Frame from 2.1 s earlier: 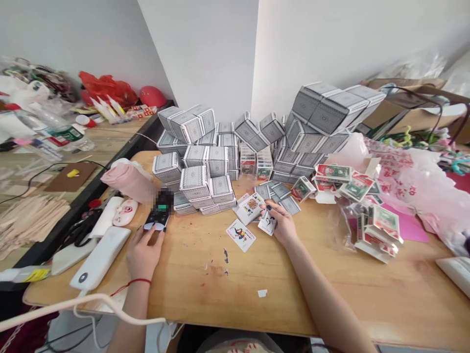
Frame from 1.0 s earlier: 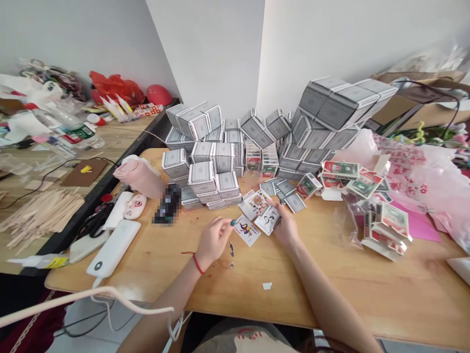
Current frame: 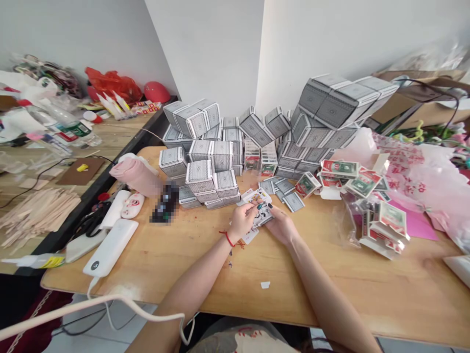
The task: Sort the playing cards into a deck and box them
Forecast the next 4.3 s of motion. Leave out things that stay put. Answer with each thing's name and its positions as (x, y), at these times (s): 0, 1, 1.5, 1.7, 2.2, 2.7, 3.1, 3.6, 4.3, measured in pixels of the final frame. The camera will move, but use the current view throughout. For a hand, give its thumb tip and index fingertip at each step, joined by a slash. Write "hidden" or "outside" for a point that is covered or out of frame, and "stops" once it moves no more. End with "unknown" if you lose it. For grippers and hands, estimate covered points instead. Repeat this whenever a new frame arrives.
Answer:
folded joker playing card: (261, 214) (264, 219) (264, 224) (266, 221) (264, 221) (262, 219) (260, 215) (259, 213) (263, 211)
left hand: (259, 208)/(260, 212) (256, 211)/(258, 209) (255, 218)/(261, 213) (219, 223)/(221, 213) (168, 227)/(159, 220) (168, 227)/(161, 221) stops
right hand: (270, 207)/(261, 202) (269, 211)/(266, 207) (266, 213)/(263, 209) (269, 212)/(264, 208) (269, 210)/(265, 207) (270, 210)/(267, 207) (270, 210)/(268, 203) stops

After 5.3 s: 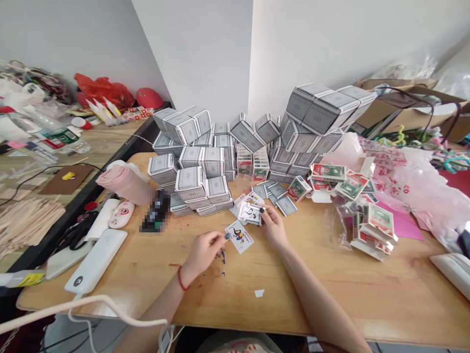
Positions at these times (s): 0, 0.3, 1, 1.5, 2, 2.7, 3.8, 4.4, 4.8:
left hand: (224, 237)/(224, 238) (254, 220)/(251, 220) (248, 220)/(250, 215) (246, 218)/(248, 216) (248, 217)/(248, 216) (249, 219)/(247, 210) (249, 216)/(251, 216) (244, 211)/(246, 210) (244, 212)/(246, 211)
right hand: (261, 211)/(258, 207) (262, 212)/(262, 211) (259, 217)/(259, 213) (258, 217)/(258, 217) (256, 217)/(258, 216) (258, 222)/(260, 219) (261, 217)/(257, 221) (259, 214)/(252, 211) (258, 215)/(253, 213)

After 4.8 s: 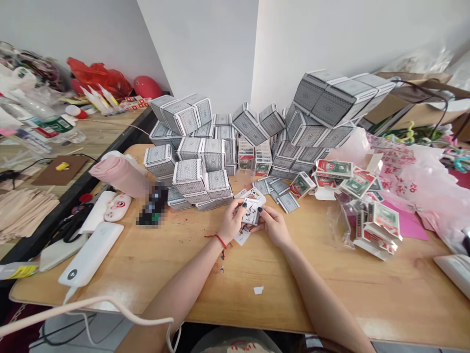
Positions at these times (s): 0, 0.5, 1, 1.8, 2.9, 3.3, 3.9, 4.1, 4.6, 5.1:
folded joker playing card: (251, 213) (250, 217) (250, 219) (250, 223) (254, 219) (254, 225) (254, 224) (253, 222) (254, 208) (255, 210)
left hand: (245, 208)/(247, 207) (242, 210)/(243, 211) (243, 211)/(243, 210) (248, 215)/(246, 212) (252, 215)/(251, 218) (251, 215)/(251, 221) (252, 210)/(250, 217) (250, 209)/(249, 214) (250, 209)/(250, 201) (248, 206)/(251, 204)
right hand: (260, 211)/(254, 210) (256, 213)/(257, 210) (255, 214)/(256, 211) (256, 214)/(254, 216) (257, 217)/(257, 219) (256, 218)/(260, 221) (257, 213)/(256, 217) (257, 214)/(255, 216) (260, 212)/(259, 206) (265, 209)/(260, 205)

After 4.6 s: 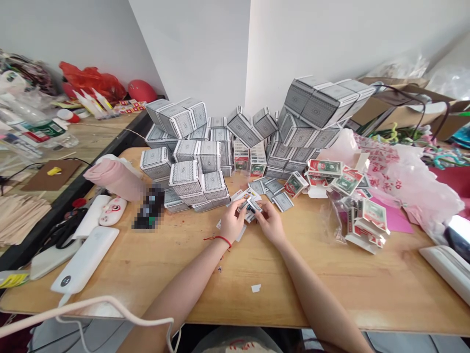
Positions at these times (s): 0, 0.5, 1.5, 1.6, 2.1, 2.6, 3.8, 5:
left hand: (246, 209)/(246, 201) (244, 206)/(247, 204) (250, 217)/(247, 211) (254, 220)/(249, 209) (253, 220)/(248, 200) (254, 219)/(252, 200) (253, 224)/(256, 205) (151, 235)/(145, 229)
right hand: (256, 211)/(255, 205) (261, 208)/(256, 205) (271, 204)/(271, 204) (267, 206)/(268, 207) (271, 206)/(273, 201) (264, 208)/(264, 211) (258, 215)/(255, 205) (260, 212)/(254, 203)

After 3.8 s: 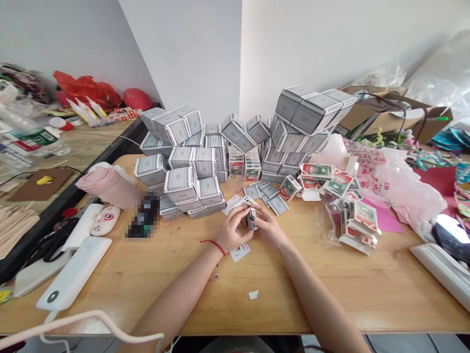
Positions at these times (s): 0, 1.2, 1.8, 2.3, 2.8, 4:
left hand: (250, 229)/(251, 210) (146, 244)/(140, 237) (171, 252)/(166, 264) (245, 217)/(253, 222) (252, 222)/(248, 202) (248, 220)/(248, 203)
right hand: (254, 219)/(251, 209) (255, 216)/(250, 208) (256, 218)/(250, 207) (252, 229)/(252, 202) (257, 216)/(254, 203) (255, 211)/(251, 209)

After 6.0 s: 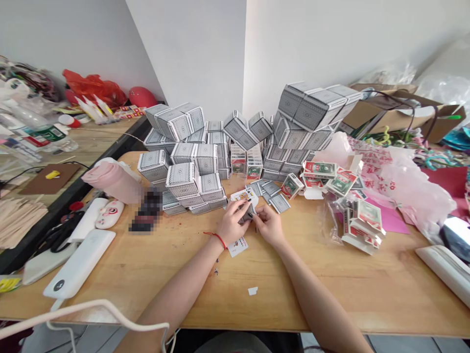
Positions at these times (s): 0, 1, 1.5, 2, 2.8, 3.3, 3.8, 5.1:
folded joker playing card: (248, 213) (249, 219) (255, 214) (264, 204) (263, 203) (263, 204) (263, 203) (255, 207)
left hand: (248, 219)/(253, 203) (245, 217)/(246, 216) (218, 229)/(211, 241) unknown
right hand: (252, 214)/(254, 215) (254, 214)/(253, 227) (263, 207)/(266, 222) (272, 198)/(271, 212) (271, 200)/(270, 213) (270, 199)/(271, 212) (270, 199)/(270, 212) (259, 206)/(259, 214)

